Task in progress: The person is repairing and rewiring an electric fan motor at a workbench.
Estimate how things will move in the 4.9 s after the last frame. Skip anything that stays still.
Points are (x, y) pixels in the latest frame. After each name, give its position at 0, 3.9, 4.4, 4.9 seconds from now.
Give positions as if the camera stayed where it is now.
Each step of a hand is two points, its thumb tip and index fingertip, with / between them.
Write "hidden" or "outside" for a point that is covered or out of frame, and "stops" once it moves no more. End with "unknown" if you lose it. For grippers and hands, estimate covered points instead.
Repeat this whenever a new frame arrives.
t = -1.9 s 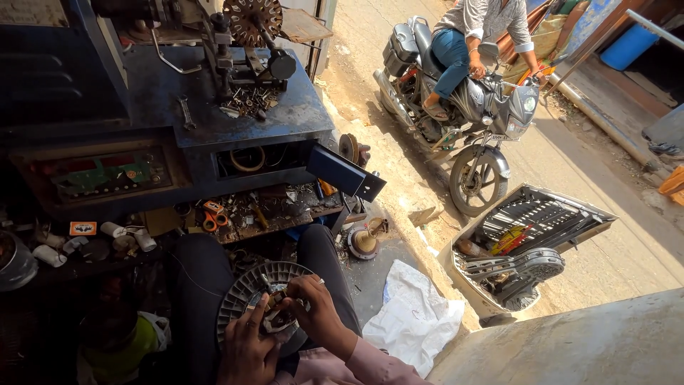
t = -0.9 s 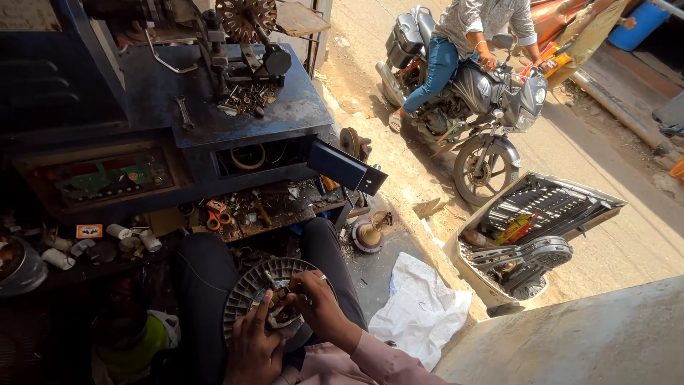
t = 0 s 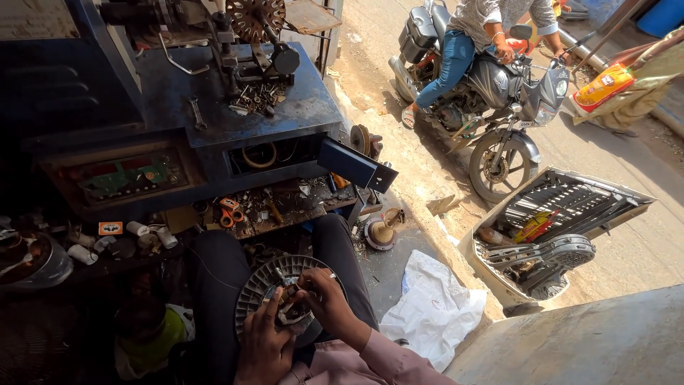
thin copper winding wire: (230, 287) hidden hidden (220, 336)
right hand: (301, 295)/(304, 284) (302, 327)/(302, 320) (303, 333)/(305, 321) (308, 344)/(307, 332)

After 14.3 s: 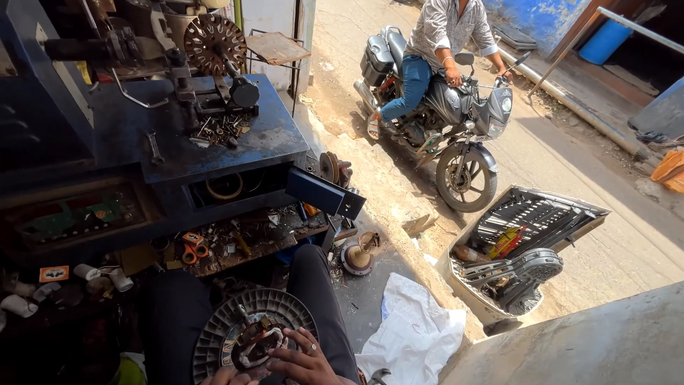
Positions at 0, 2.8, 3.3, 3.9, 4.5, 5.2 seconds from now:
thin copper winding wire: hidden hidden hidden hidden (205, 296) (160, 317)
left hand: (251, 377)/(243, 371) (208, 379)/(205, 361) (275, 350)/(262, 334) (250, 363)/(257, 348) (239, 306)/(232, 306) (254, 303)/(245, 310)
right hand: (282, 372)/(272, 367) (279, 371)/(282, 377) outside (281, 350)/(268, 334) (279, 356)/(264, 329) (262, 301)/(258, 301)

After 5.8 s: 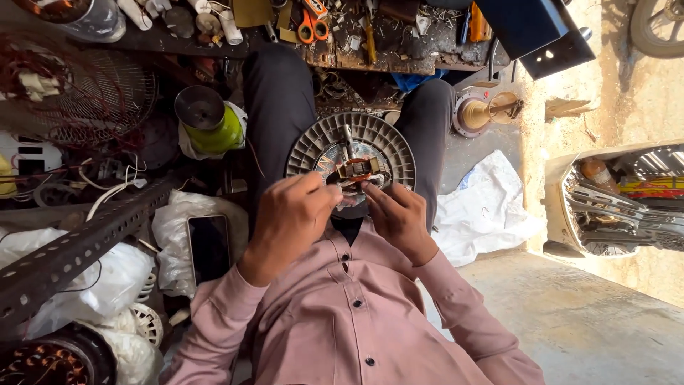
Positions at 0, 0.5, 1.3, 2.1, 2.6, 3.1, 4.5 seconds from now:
thin copper winding wire: (260, 168) (352, 132) (253, 167) (354, 141) (264, 167) (341, 146) (343, 141)
left hand: (338, 200)/(337, 197) (349, 127)/(336, 122) (348, 222)/(347, 210) (362, 145)/(348, 148) (352, 235)/(355, 212) (344, 137)/(337, 134) (349, 131)/(340, 128)
right hand: (368, 197)/(364, 183) (367, 137)/(370, 135) (369, 195)/(362, 181) (354, 145)/(347, 141) (381, 144)/(379, 131) (373, 193)/(374, 179) (383, 183)/(386, 178)

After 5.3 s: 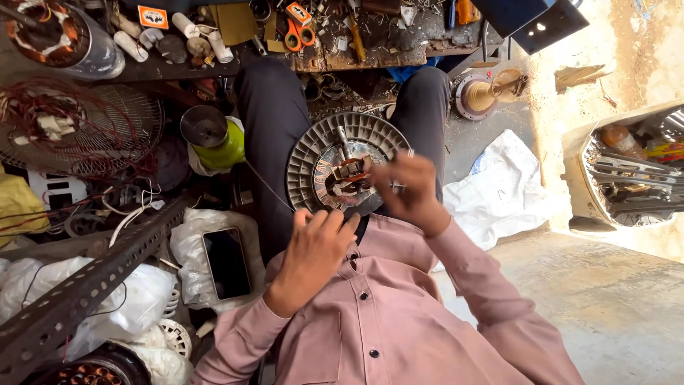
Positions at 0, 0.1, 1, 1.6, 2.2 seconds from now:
thin copper winding wire: (269, 187) (264, 189) (257, 129) (279, 179) (270, 161)
left hand: (355, 240)/(358, 217) (353, 237)/(350, 223) (365, 172)/(349, 171) (369, 225)/(371, 211) (379, 215)/(374, 184)
right hand: (370, 180)/(365, 167) (369, 208)/(361, 196) (357, 156)/(351, 155) (387, 188)/(382, 179) (376, 159)/(374, 151)

